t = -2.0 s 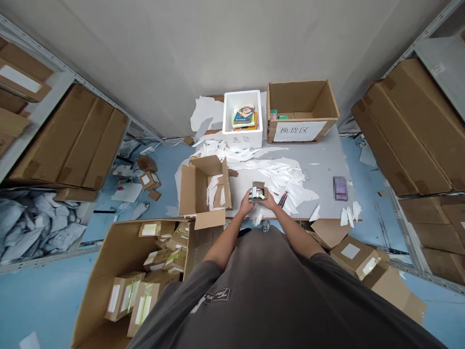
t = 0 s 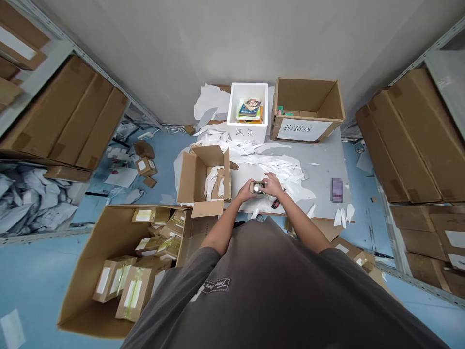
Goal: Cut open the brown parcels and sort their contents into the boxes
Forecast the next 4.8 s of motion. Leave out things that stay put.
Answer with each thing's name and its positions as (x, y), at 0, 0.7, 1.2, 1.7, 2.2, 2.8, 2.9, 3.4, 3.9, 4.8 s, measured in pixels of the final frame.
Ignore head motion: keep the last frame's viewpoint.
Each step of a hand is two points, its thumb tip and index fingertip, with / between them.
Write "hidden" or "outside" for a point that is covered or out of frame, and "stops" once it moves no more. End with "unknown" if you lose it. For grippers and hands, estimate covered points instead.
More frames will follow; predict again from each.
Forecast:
mint green bottle: (257, 188) (256, 187) (263, 173) (252, 158) (262, 155) (270, 154) (271, 154) (275, 155) (272, 156) (265, 163)
left hand: (259, 197)/(256, 182) (255, 198)/(256, 183) (262, 196)/(252, 172) (251, 180)/(248, 154) (259, 179)/(255, 153) (271, 181)/(260, 149) (273, 181)/(263, 149) (277, 183)/(264, 149) (275, 183)/(263, 150) (268, 186)/(258, 156)
right hand: (258, 188)/(260, 183) (252, 194)/(255, 186) (266, 165)/(272, 159) (252, 166)/(259, 143) (258, 171)/(271, 145) (263, 170)/(277, 145) (265, 171)/(275, 146) (265, 171)/(283, 144) (267, 174)/(280, 146) (262, 170)/(275, 144)

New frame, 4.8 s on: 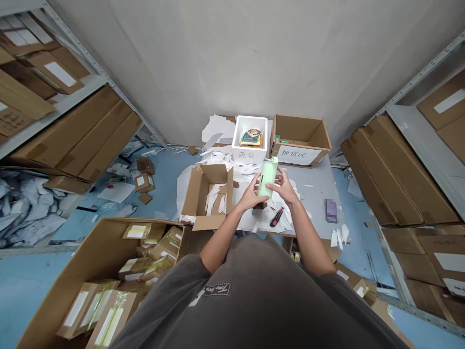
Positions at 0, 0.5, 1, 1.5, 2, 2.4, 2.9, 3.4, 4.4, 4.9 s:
mint green bottle: (267, 178) (268, 190) (260, 198) (259, 199) (259, 202) (259, 202) (259, 202) (258, 201) hidden hidden
left hand: (270, 198)/(261, 173) (257, 208)/(258, 190) (256, 201)/(264, 189) (257, 204)/(264, 191) (256, 208)/(263, 199) (260, 206)/(260, 197) (250, 199)/(251, 194) (257, 202)/(254, 195) (257, 206)/(259, 202) (257, 209)/(253, 194)
right hand: (265, 184)/(276, 163) (266, 189)/(274, 171) (258, 202)/(260, 189) (258, 206)/(259, 190) (264, 200)/(265, 201) (264, 201)/(267, 206) (265, 202)/(268, 206) (262, 203)/(264, 203) (261, 205)/(259, 204) (264, 210)/(266, 198)

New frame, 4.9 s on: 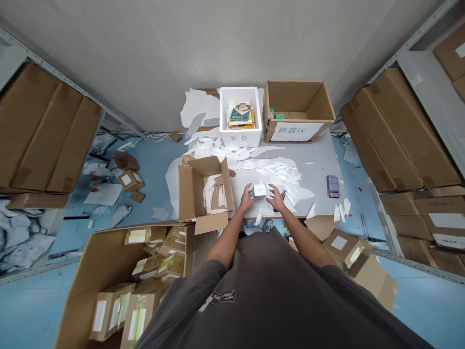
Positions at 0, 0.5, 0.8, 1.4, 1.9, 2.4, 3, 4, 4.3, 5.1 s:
green and white product box: (259, 191) (257, 188) (268, 170) (278, 103) (274, 107) stops
open brown carton with paper scraps: (206, 190) (206, 190) (206, 190) (206, 190) (206, 190) (207, 193) (221, 184) outside (423, 339) hidden
left hand: (259, 198)/(252, 183) (260, 187)/(256, 182) (269, 182)/(261, 168) (291, 103)/(280, 99) (246, 133)/(243, 124) (210, 226)/(208, 215) (213, 217)/(216, 219) (382, 306)/(397, 310) (366, 287)/(383, 285) (196, 289)/(181, 277)
right hand: (266, 199)/(267, 185) (258, 190)/(260, 180) (269, 174)/(272, 164) (293, 101)/(290, 99) (273, 125)/(272, 114) (219, 215)/(215, 205) (236, 214)/(238, 215) outside outside/(414, 348) (238, 266)/(231, 248)

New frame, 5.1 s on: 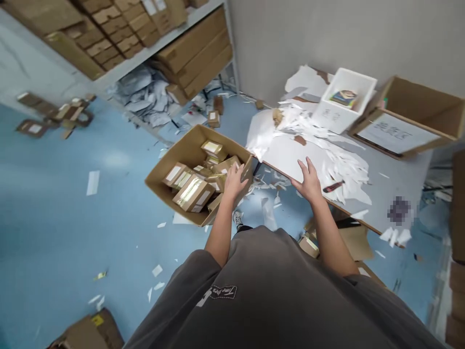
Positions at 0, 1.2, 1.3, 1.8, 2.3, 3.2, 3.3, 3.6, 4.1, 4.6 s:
brown parcel with yellowish tape: (193, 194) (192, 191) (193, 193) (193, 195) (208, 165) (305, 153) (303, 153) (304, 152) (307, 144) (310, 139)
left hand: (247, 180)/(244, 165) (198, 208)/(188, 191) (198, 208)/(187, 192) (196, 207)/(187, 193) (204, 181)/(202, 158) (289, 172)/(298, 153) (285, 168)/(296, 149) (294, 171)/(295, 154) (305, 138)/(302, 127) (298, 148)/(300, 135)
right hand: (291, 179)/(298, 160) (202, 193)/(189, 183) (205, 195)/(190, 187) (207, 194)/(190, 188) (223, 176)/(208, 155) (304, 164)/(312, 160) (304, 170)/(307, 164) (303, 173)/(308, 161) (320, 139)/(326, 137) (305, 157)/(315, 148)

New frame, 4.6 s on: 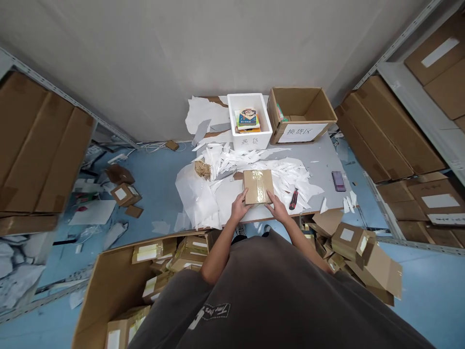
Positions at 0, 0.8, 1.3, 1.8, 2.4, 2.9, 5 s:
left hand: (255, 203)/(246, 187) (261, 214)/(254, 194) (255, 189)/(248, 178) (257, 197)/(246, 182) (256, 205)/(247, 185) (257, 210)/(247, 184) (261, 205)/(249, 181)
right hand: (267, 206)/(267, 190) (269, 214)/(267, 194) (268, 183)/(265, 173) (273, 194)/(272, 179) (274, 191)/(272, 180) (295, 195)/(297, 197) (261, 199)/(264, 196)

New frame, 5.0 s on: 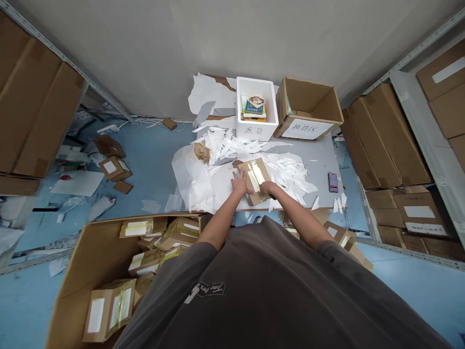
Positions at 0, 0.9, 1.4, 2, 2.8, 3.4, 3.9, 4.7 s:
brown parcel with yellowish tape: (256, 180) (250, 184) (247, 184) (246, 185) (246, 185) (247, 188) (247, 191) (251, 189)
red and black utility knife: hidden (276, 180) (275, 182) (284, 205) (279, 199) (277, 199) (299, 197) (267, 168)
left hand: (257, 195)/(247, 171) (256, 198)/(240, 180) (252, 203)/(257, 189) (254, 206)/(258, 188) (259, 191)/(258, 175) (258, 194)/(258, 181) (258, 194)/(256, 182) (247, 200)/(239, 187)
right hand: (258, 189)/(261, 187) (265, 186)/(272, 182) (267, 182)/(270, 180) (268, 202)/(272, 203) (274, 199)/(272, 197) (273, 199)/(273, 196) (294, 197)/(295, 197) (259, 173)/(265, 169)

